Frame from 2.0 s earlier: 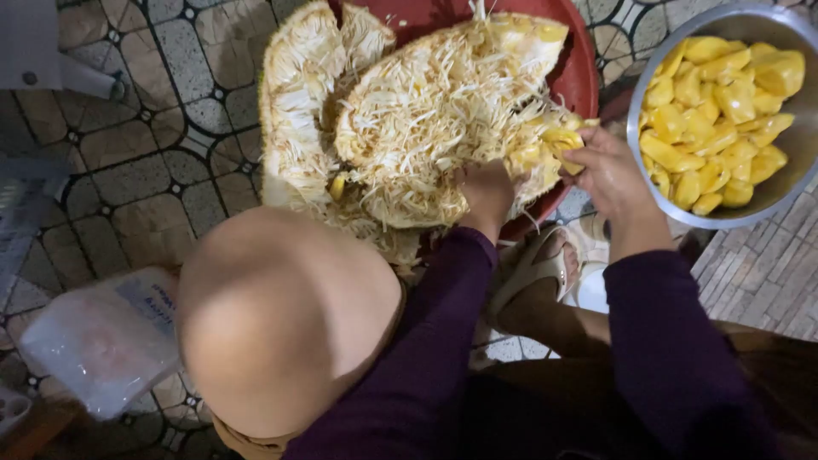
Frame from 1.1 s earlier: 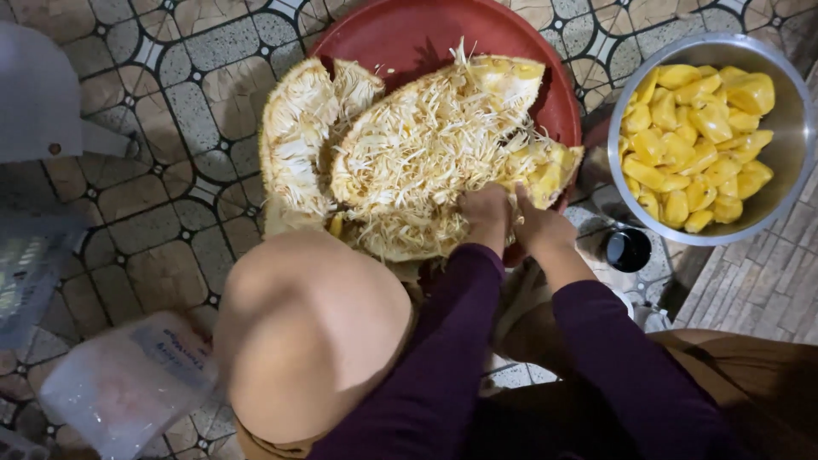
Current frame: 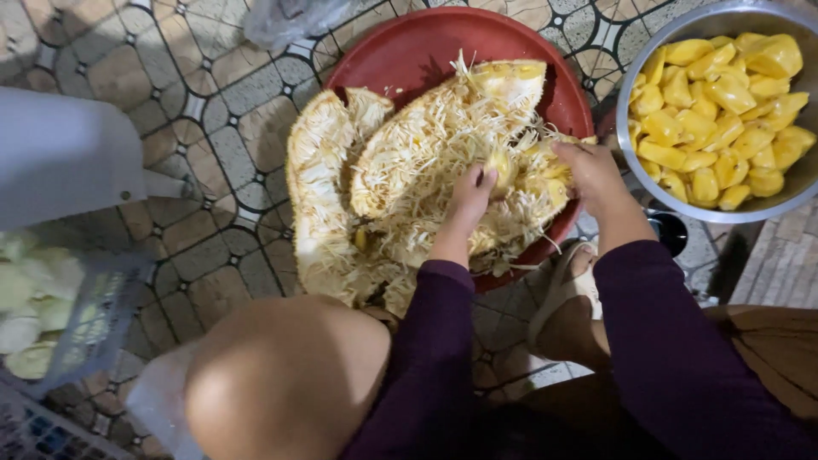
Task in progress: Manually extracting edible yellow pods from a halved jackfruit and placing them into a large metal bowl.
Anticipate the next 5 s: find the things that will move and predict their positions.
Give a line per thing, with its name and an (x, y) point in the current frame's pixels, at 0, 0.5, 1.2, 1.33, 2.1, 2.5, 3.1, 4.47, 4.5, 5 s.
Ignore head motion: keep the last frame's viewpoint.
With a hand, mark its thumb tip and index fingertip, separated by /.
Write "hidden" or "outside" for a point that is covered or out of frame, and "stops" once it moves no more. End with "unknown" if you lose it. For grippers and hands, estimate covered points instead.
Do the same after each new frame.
fibrous jackfruit rind section: (534, 194) (547, 277) stops
large yellow jackfruit pod: (501, 170) (490, 132) (450, 137) (430, 126) (445, 144) (446, 137) (416, 66) (423, 74) (415, 70) (413, 81)
thin yellow jackfruit pod strip: hidden (527, 175) (492, 173) (478, 175) (514, 88) (529, 125) (493, 130) (511, 94) (513, 96) (481, 136)
left hand: (494, 173)/(491, 177) (498, 141)/(483, 131) (446, 134)/(427, 120) (422, 116)/(399, 105) (412, 85)/(460, 102) (462, 141)/(455, 118) (433, 60)/(414, 44) (440, 86)/(447, 53) (425, 73)/(437, 43) (422, 62)/(419, 34)
right hand: (553, 142)/(556, 151) (522, 129)/(519, 132) (485, 118)/(469, 104) (454, 121)/(451, 92) (516, 34)/(501, 40) (508, 98)/(498, 48) (461, 68)/(466, 45) (523, 34)/(519, 36) (528, 31)/(524, 35) (464, 67)/(461, 71)

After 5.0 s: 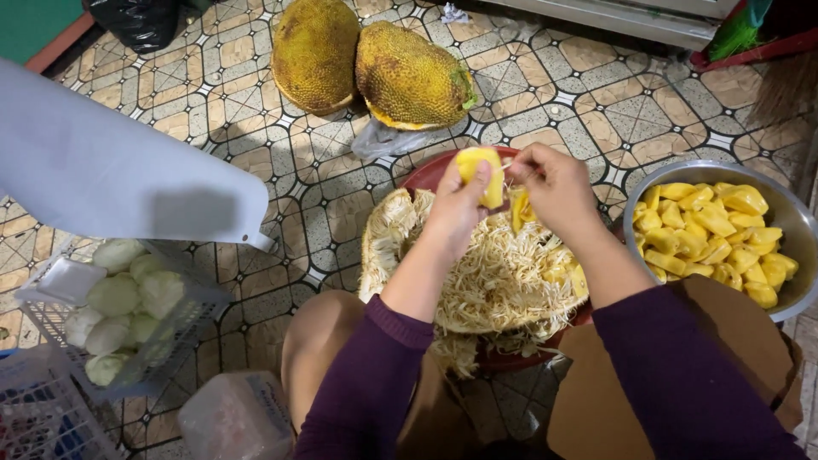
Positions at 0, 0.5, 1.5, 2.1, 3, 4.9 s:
large yellow jackfruit pod: (481, 172) (470, 171) (485, 212) (493, 210) (504, 194) (701, 178)
thin yellow jackfruit pod strip: (520, 208) (514, 225) (576, 191) (521, 170) hidden hidden
left hand: (489, 161)/(486, 150) (455, 163)/(479, 157) (488, 187)/(521, 198) (507, 177)/(500, 204) (532, 194)/(522, 190) unknown
right hand: (512, 168)/(510, 170) (498, 190)/(495, 181) (595, 146)/(598, 153) (523, 177)/(529, 135) (509, 164)/(504, 165) (710, 137)/(696, 153)

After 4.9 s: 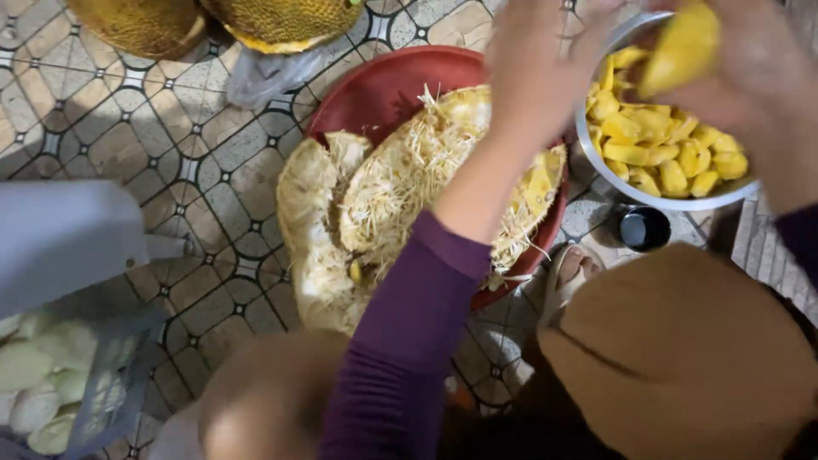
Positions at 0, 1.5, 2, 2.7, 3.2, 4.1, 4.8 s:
fibrous jackfruit rind section: (530, 204) (518, 187) (516, 172) (518, 188) (513, 173) (524, 189) (521, 181)
right hand: outside/(672, 8) (552, 192)/(530, 165) (555, 184)/(534, 159) (531, 178)/(535, 172) (543, 193)/(536, 179) (536, 174)/(537, 174) (543, 176)/(530, 173)

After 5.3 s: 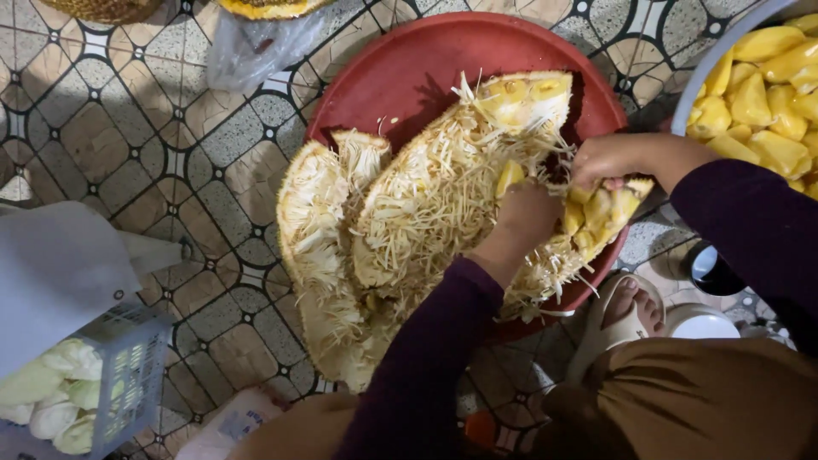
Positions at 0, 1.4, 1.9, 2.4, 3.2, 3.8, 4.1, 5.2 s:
fibrous jackfruit rind section: (582, 230) (585, 233) (584, 237) (580, 241) (566, 241) (570, 250) (569, 249) (575, 240)
yellow jackfruit pod: hidden hidden hidden hidden (525, 222) (475, 194) stops
left hand: (542, 217)/(541, 218) (567, 184)/(568, 186) (573, 172)/(573, 184) (566, 188)/(565, 191) (532, 212)/(528, 200) (549, 219)/(545, 219) (538, 216)/(541, 224) (524, 162)/(515, 155)
right hand: (582, 187)/(583, 186) (588, 197)/(593, 190) (596, 195)/(598, 183) (608, 206)/(596, 184) (593, 238)/(597, 208) (566, 222)/(583, 201) (562, 207)/(575, 203) (545, 197)/(533, 171)

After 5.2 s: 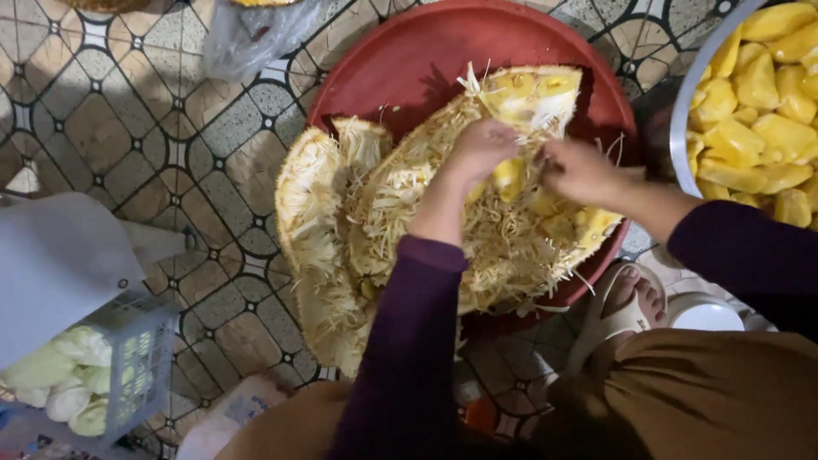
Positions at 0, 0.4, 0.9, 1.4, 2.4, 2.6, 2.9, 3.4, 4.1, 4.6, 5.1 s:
fibrous jackfruit rind section: (575, 230) (573, 233) (568, 240) (577, 231) (583, 229) (590, 215) (590, 225) (582, 225) (580, 213) (577, 214) (584, 209)
yellow jackfruit pod: hidden hidden hidden (516, 178) (473, 200) stops
yellow jackfruit pod: hidden hidden hidden hidden hidden (596, 134) (525, 161) (454, 148) stops
yellow jackfruit pod: hidden hidden hidden hidden hidden hidden hidden hidden hidden (599, 175) (615, 122)
left hand: (522, 150)/(513, 143) (489, 175)/(488, 171) (522, 196)/(524, 200) (506, 128)/(503, 124) (563, 234)/(559, 236) (550, 244)/(556, 239) (561, 220)/(561, 229) (566, 228)/(553, 208) (569, 224)/(534, 214) (557, 228)/(537, 219) (566, 221)/(531, 203)
right hand: (545, 187)/(533, 159) (547, 209)/(546, 191) (565, 216)/(572, 209) (522, 195)/(524, 179) (579, 175)/(588, 176) (590, 156)/(597, 152) (514, 176)/(514, 159) (595, 191)/(591, 194) (600, 168)/(619, 157) (602, 194)/(584, 179) (589, 136)/(581, 134)

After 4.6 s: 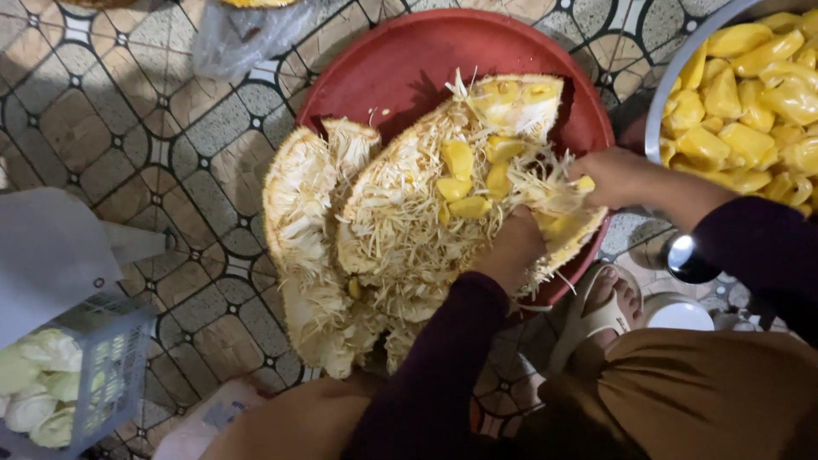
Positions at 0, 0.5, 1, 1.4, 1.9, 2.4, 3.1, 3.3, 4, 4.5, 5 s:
fibrous jackfruit rind section: (562, 222) (569, 218) (542, 232) (544, 229) (537, 230) (530, 234) (548, 221) (548, 227) (542, 229) (558, 221) (557, 213)
yellow jackfruit pod: (583, 185) (599, 133) (432, 171) stops
yellow jackfruit pod: hidden hidden hidden (517, 225) (511, 223) (439, 228) (422, 249) stops
yellow jackfruit pod: hidden hidden hidden hidden hidden hidden hidden hidden hidden (529, 178) (507, 165)
left hand: (543, 237)/(524, 228) (551, 230)/(518, 212) (513, 214)/(527, 220) (529, 235)/(518, 211) (516, 240)/(517, 206) (443, 240)/(456, 213) (558, 229)/(550, 207) (543, 228)/(539, 223) (551, 221)/(548, 217) (564, 225)/(541, 217) (545, 215)/(544, 228)
right hand: (586, 203)/(569, 189) (575, 146)/(568, 144) (526, 239)/(547, 226) (522, 229)/(532, 241) (546, 231)/(550, 224) (564, 207)/(544, 184) (568, 208)/(566, 199) (565, 223)/(565, 206) (563, 206)/(560, 200) (518, 163)/(519, 165) (568, 250)/(562, 227)

